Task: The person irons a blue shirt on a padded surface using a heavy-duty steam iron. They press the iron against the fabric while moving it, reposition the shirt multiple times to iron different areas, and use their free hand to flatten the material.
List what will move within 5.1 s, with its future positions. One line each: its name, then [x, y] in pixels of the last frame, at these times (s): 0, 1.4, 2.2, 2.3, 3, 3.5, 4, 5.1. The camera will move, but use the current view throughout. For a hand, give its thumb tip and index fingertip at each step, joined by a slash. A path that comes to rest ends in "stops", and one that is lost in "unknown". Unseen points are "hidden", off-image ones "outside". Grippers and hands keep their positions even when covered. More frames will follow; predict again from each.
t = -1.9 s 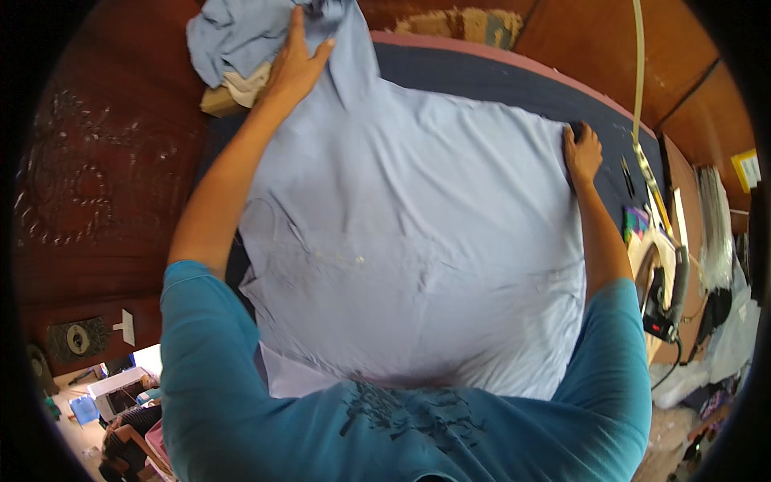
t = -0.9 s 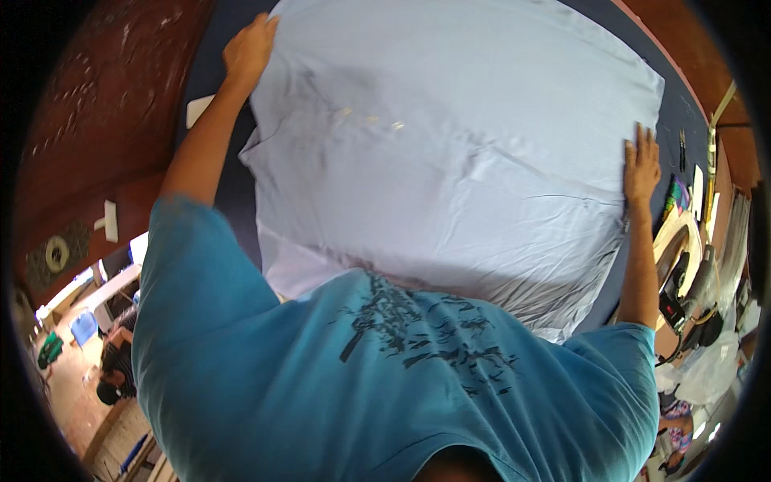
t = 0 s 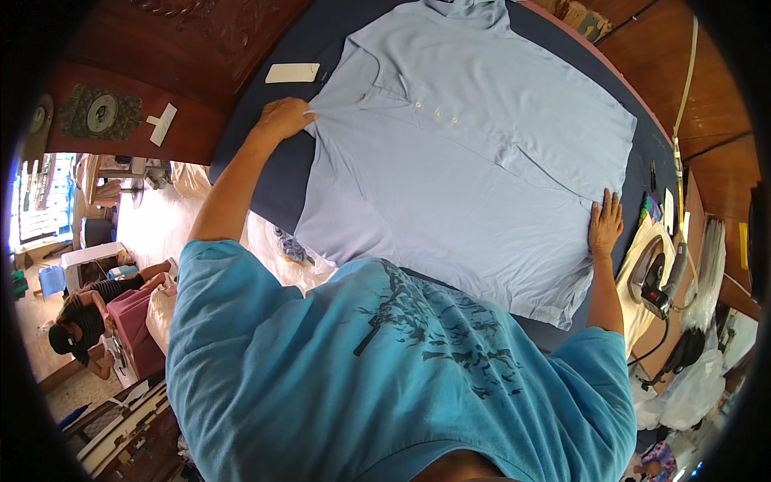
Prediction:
light blue buttoned shirt: [464, 163] [491, 235] [490, 221] [499, 199] [479, 186] [477, 198] [431, 198] [365, 232]
heavy-duty steam iron: [657, 277] [657, 277] [657, 277] [657, 277] [657, 277] [656, 269] [560, 243] [339, 155]
left hand: [318, 121]/[305, 120] [315, 120]/[303, 112] [389, 257]/[390, 250] [391, 263]/[392, 255] [408, 253]/[401, 237] [329, 111]/[314, 108] [328, 103]/[320, 103] [323, 171]/[298, 152]
right hand: [594, 205]/[608, 190] [577, 233]/[594, 214] [564, 317]/[570, 320] [563, 322]/[571, 322] [590, 238]/[609, 220] [669, 259]/[675, 258] [570, 219]/[584, 189] [306, 125]/[338, 103]

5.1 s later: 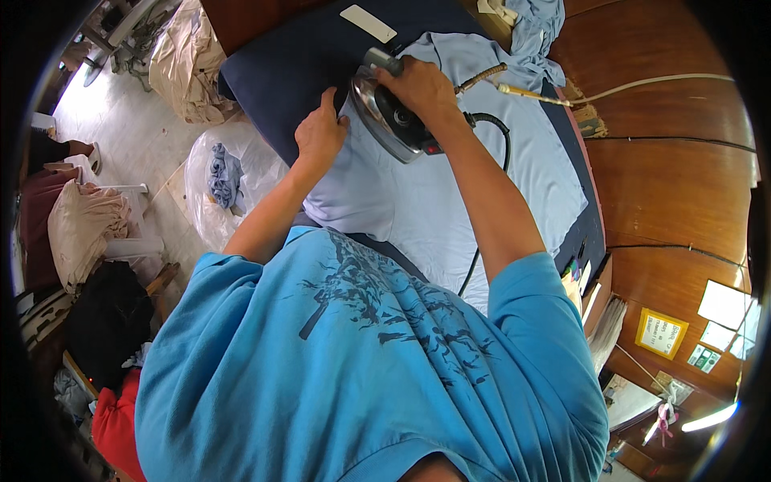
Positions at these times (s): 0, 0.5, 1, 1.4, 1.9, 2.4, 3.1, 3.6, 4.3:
light blue buttoned shirt: [446, 187] [446, 186] [446, 186] [460, 183] [447, 172] [451, 171] [451, 171] [460, 167] [451, 209]
heavy-duty steam iron: [393, 114] [388, 120] [402, 162] [416, 150] [406, 116] [391, 99] [423, 228] [437, 269] [450, 155]
left hand: [343, 121]/[330, 91] [329, 144]/[311, 105] [334, 121]/[320, 105] [339, 94]/[333, 94] [355, 63]/[351, 62] [332, 133]/[324, 131] [354, 164]/[349, 146] [367, 219]/[369, 211] [384, 110]/[388, 85]
right hand: [377, 72]/[404, 74] [366, 87]/[392, 79] [387, 134]/[412, 126] [407, 109]/[431, 111] [397, 74]/[421, 78] [367, 54]/[396, 53] [419, 207]/[439, 199] [440, 261]/[458, 251] [446, 114]/[465, 115]

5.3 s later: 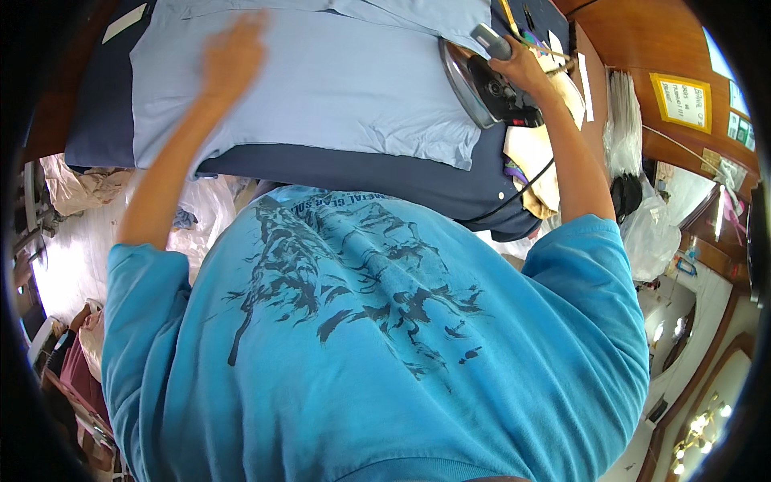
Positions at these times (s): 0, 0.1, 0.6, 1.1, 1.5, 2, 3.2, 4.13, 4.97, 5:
heavy-duty steam iron: [484, 84] [473, 81] [409, 83] [479, 157] [487, 106] [413, 78] [357, 132] [483, 153] [362, 151] [364, 145]
left hand: [261, 52]/[274, 20] [369, 113]/[390, 83] [450, 206]/[468, 179] [419, 186]/[434, 169] [427, 205]/[444, 184] [427, 206]/[445, 190] [227, 121]/[219, 94] unknown
right hand: [489, 62]/[495, 44] [477, 58]/[481, 34] [403, 38]/[413, 26] [494, 129]/[506, 124] [497, 76]/[509, 68] [392, 52]/[394, 32] [360, 126]/[351, 97] [499, 133]/[507, 126] [375, 134]/[374, 104] [371, 133]/[368, 102]

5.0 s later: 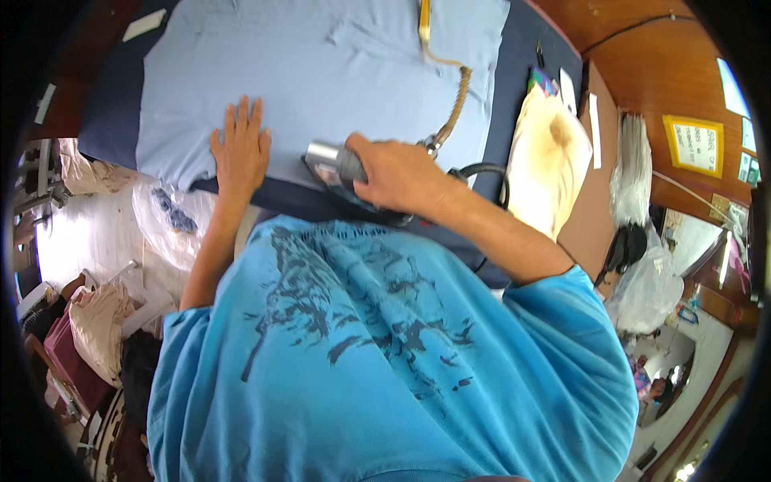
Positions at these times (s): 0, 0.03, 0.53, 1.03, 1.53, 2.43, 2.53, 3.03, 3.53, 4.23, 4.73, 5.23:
light blue buttoned shirt: [331, 72] [331, 72] [331, 72] [312, 65] [302, 65] [275, 57] [273, 56] [258, 56] [260, 43] [248, 34] [278, 51] [292, 66]
heavy-duty steam iron: [355, 187] [357, 181] [489, 132] [308, 69] outside [199, 7] [195, 9] [186, 17] outside outside outside outside
left hand: [265, 131]/[258, 101] [265, 131]/[258, 101] [264, 112]/[253, 85] [170, 50]/[163, 50] [172, 43]/[163, 45] [166, 60]/[163, 63] [165, 60]/[162, 64] [165, 61]/[162, 65] [164, 61]/[163, 65] outside outside outside
right hand: [370, 172]/[373, 140] [366, 170]/[367, 138] [497, 113]/[508, 91] [303, 49]/[311, 26] outside [187, 7]/outside [185, 9]/outside [175, 14]/outside outside outside outside outside

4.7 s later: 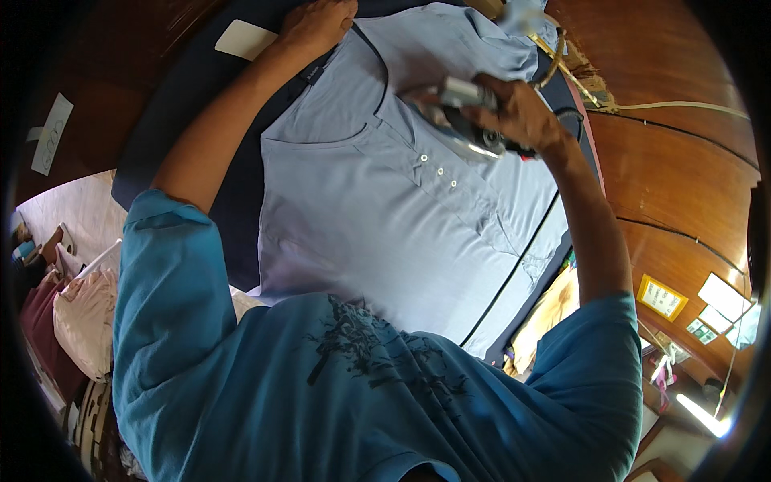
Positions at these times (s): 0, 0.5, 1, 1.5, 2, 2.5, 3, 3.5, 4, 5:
heavy-duty steam iron: [464, 118] [465, 124] [410, 79] [400, 81] [375, 101] [357, 112] [449, 104] [482, 226] [486, 223] [466, 152]
left hand: [350, 16]/[344, 14] [348, 16]/[344, 12] [352, 16]/[349, 13] [312, 24]/[304, 18] [265, 127]/[259, 128] [265, 127]/[259, 128] [269, 113]/[263, 105] [355, 125]/[365, 109] [368, 120]/[380, 88] [460, 213]/[462, 208]
right hand: [466, 110]/[474, 90] [465, 100]/[474, 84] [392, 35]/[409, 16] [375, 35]/[391, 13] [365, 93]/[356, 58] [346, 113]/[336, 76] [451, 80]/[464, 52] [488, 206]/[501, 187] [493, 199]/[506, 179] [463, 138]/[465, 103]

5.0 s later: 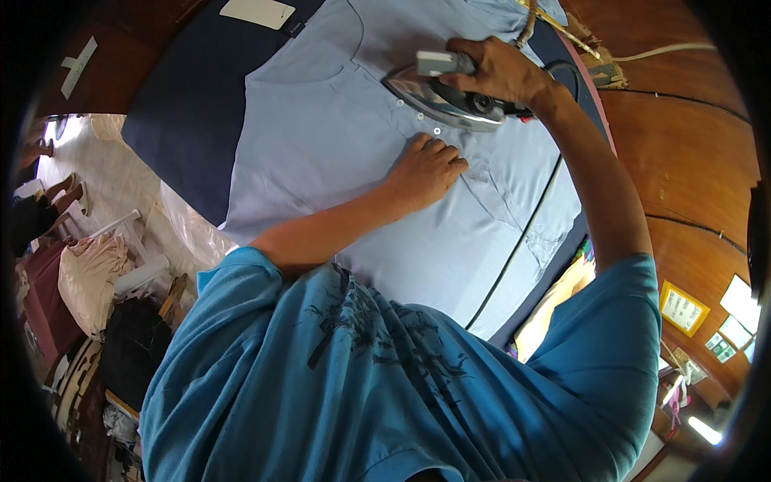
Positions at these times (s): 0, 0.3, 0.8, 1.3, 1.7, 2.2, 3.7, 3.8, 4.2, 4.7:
heavy-duty steam iron: [448, 96] [448, 93] [450, 70] [404, 53] [400, 70] [362, 67] [445, 82] [441, 80] [484, 138] [424, 177]
left hand: [454, 174]/[456, 169] [454, 175]/[456, 169] [456, 175]/[455, 171] [457, 179]/[462, 169] [458, 179]/[465, 172] [463, 180]/[466, 172] [354, 50]/[360, 24] [363, 51]/[365, 22] [369, 73]/[376, 38] [348, 55]/[370, 37]
right hand: [441, 78]/[446, 51] [443, 70]/[450, 50] [440, 40]/[449, 25] [399, 33]/[408, 18] [390, 68]/[380, 36] [339, 61]/[338, 37] [431, 50]/[443, 38] [433, 55]/[439, 40] [483, 117]/[491, 100] [423, 141]/[448, 125]

